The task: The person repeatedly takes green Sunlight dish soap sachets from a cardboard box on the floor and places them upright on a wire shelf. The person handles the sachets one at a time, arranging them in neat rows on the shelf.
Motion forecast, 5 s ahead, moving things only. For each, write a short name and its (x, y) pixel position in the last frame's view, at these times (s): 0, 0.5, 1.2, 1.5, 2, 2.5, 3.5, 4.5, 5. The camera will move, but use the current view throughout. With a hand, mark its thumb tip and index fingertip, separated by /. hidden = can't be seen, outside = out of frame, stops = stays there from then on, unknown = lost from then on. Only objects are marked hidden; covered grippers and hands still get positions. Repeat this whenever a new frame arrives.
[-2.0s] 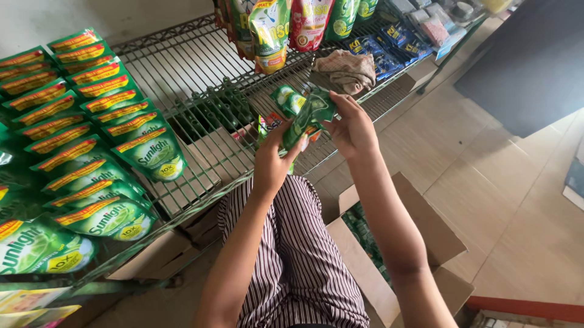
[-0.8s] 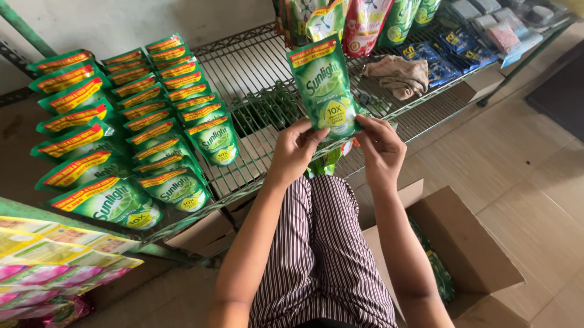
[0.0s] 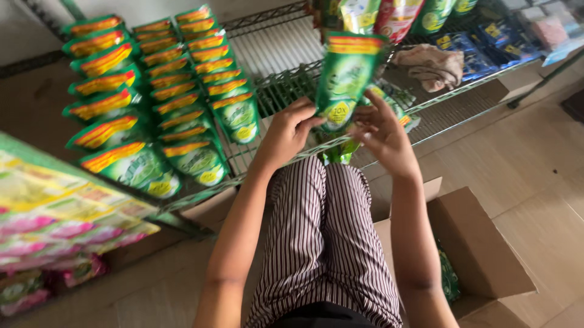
green Sunlight dish soap sachet: (347, 82) (275, 114) (232, 131) (231, 126) stops
green Sunlight dish soap sachet: (394, 108) (394, 108) (394, 108) (394, 108) (394, 108) (379, 105) (342, 108) (321, 109) (259, 138)
left hand: (317, 121)/(322, 111) (251, 142)/(240, 117) (238, 166)/(223, 134) (281, 153)/(276, 125) (334, 140)/(335, 108) (334, 147)/(312, 103) (317, 130)/(320, 125) (303, 131)/(303, 123) (230, 150)/(223, 131)
right hand: (355, 125)/(363, 94) (302, 114)/(300, 120) (258, 134)/(258, 131) (267, 138)/(267, 124) (392, 129)/(412, 127) (403, 126)/(403, 129) (366, 95)/(383, 69) (338, 134)/(339, 131) (287, 139)/(285, 138)

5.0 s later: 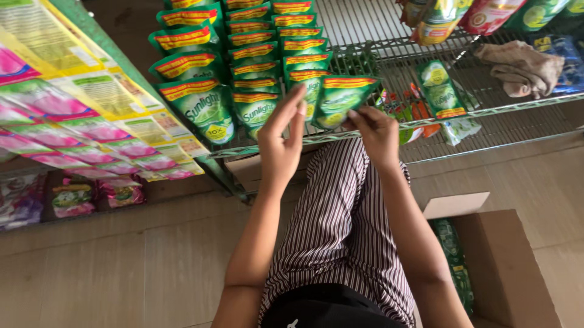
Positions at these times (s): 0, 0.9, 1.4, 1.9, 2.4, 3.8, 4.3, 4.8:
green Sunlight dish soap sachet: (341, 100) (297, 98) (300, 113) stops
green Sunlight dish soap sachet: (440, 88) (440, 88) (440, 88) (440, 88) (470, 85) (400, 101) (429, 92) (410, 59)
left hand: (304, 109)/(302, 89) (312, 112)/(312, 89) (354, 130)/(363, 112) (395, 136)/(402, 106) (401, 134)/(407, 106) (377, 139)/(377, 129) (364, 111)/(371, 105) (374, 102)/(378, 102)
right hand: (352, 114)/(349, 113) (318, 122)/(317, 117) (333, 137)/(335, 130) (432, 110)/(454, 110) (476, 104)/(483, 96) (430, 92)/(453, 56) (388, 142)/(405, 104) (411, 119)/(423, 98)

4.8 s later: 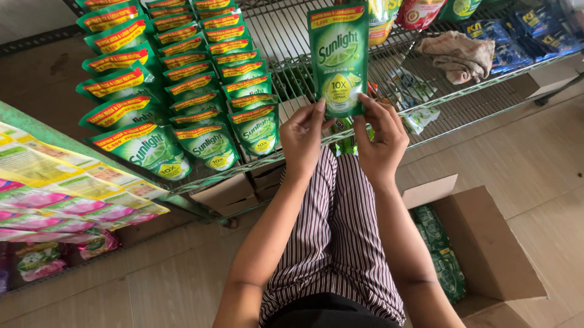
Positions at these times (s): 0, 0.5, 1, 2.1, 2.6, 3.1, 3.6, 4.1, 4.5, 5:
green Sunlight dish soap sachet: (339, 62) (347, 75) (340, 77) (336, 78) (325, 67) (275, 7) outside outside (243, 7) (243, 7)
left hand: (321, 106)/(327, 104) (324, 112)/(325, 112) (322, 132)/(308, 103) (324, 111)/(314, 91) (306, 96)/(307, 86) (289, 88)/(271, 76) (287, 83)/(266, 71) (283, 80)/(264, 69) (284, 83)/(266, 71) (308, 79)/(299, 57)
right hand: (358, 117)/(365, 96) (348, 129)/(361, 93) (351, 101)/(352, 88) (347, 100)/(343, 99) (336, 86)/(333, 85) (291, 25)/(288, 26) (262, 10)/(258, 9) (255, 11)/(252, 12) (273, 26)/(271, 17) (357, 107)/(352, 100)

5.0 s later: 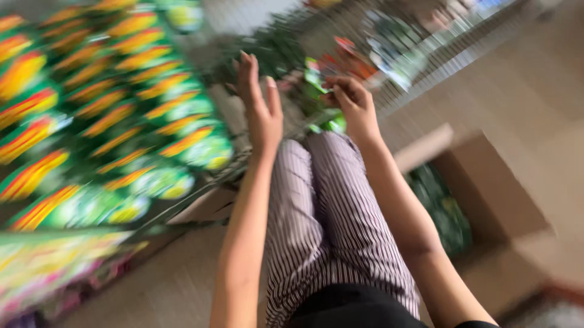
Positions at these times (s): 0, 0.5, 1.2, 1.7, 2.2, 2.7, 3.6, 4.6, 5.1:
green Sunlight dish soap sachet: hidden hidden hidden hidden hidden hidden hidden (461, 191) (413, 61)
left hand: (270, 81)/(252, 58) (464, 191)/(479, 170) (448, 188)/(457, 172) (446, 184)/(452, 170) (448, 182)/(456, 169) (446, 182)/(454, 168) (449, 186)/(450, 167) (429, 167)/(434, 152) (339, 73)/(335, 49)
right hand: (337, 88)/(330, 82) (437, 230)/(439, 224) (419, 230)/(431, 223) (412, 230)/(423, 225) (412, 229)/(418, 219) (413, 231)/(424, 220) (409, 226)/(424, 218) (469, 186)/(471, 183) (465, 21)/(465, 5)

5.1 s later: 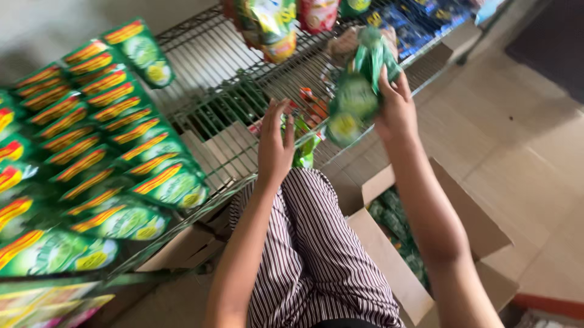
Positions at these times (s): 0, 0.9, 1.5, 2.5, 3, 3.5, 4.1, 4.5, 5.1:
green Sunlight dish soap sachet: (352, 108) (354, 81) (304, 126) (270, 86) (230, 74) (156, 42) (134, 51) (137, 59) (137, 59)
green Sunlight dish soap sachet: (374, 53) (308, 48) stops
left hand: (291, 121)/(285, 102) (272, 119)/(263, 105) (320, 149)/(317, 127) (270, 123)/(268, 118) (229, 115)/(216, 99) (200, 110)/(174, 93) (201, 113)/(174, 96) (203, 116)/(176, 95) (229, 114)/(210, 92)
right hand: (384, 75)/(383, 64) (366, 73)/(371, 61) (310, 76)/(302, 67) (297, 107)/(288, 95) (259, 86)/(259, 93) (185, 53)/(187, 57) (164, 59)/(161, 60) (175, 66)/(174, 59) (277, 85)/(291, 63)

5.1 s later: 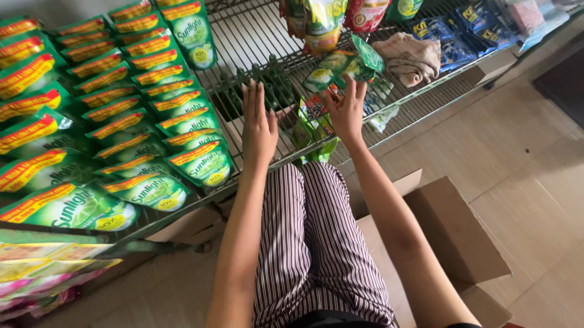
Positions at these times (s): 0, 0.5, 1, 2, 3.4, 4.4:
green Sunlight dish soap sachet: (328, 71) (328, 71) (285, 133) (295, 148) (290, 86) (201, 30)
left hand: (271, 111)/(260, 86) (274, 113)/(272, 95) (287, 167)/(279, 145) (285, 186)/(279, 171) (258, 113)/(243, 90) (235, 96)/(205, 78)
right hand: (325, 92)/(345, 74) (333, 96)/(331, 90) (309, 157)/(306, 149) (323, 173)/(320, 167) (305, 97)/(299, 96) (217, 35)/(214, 36)

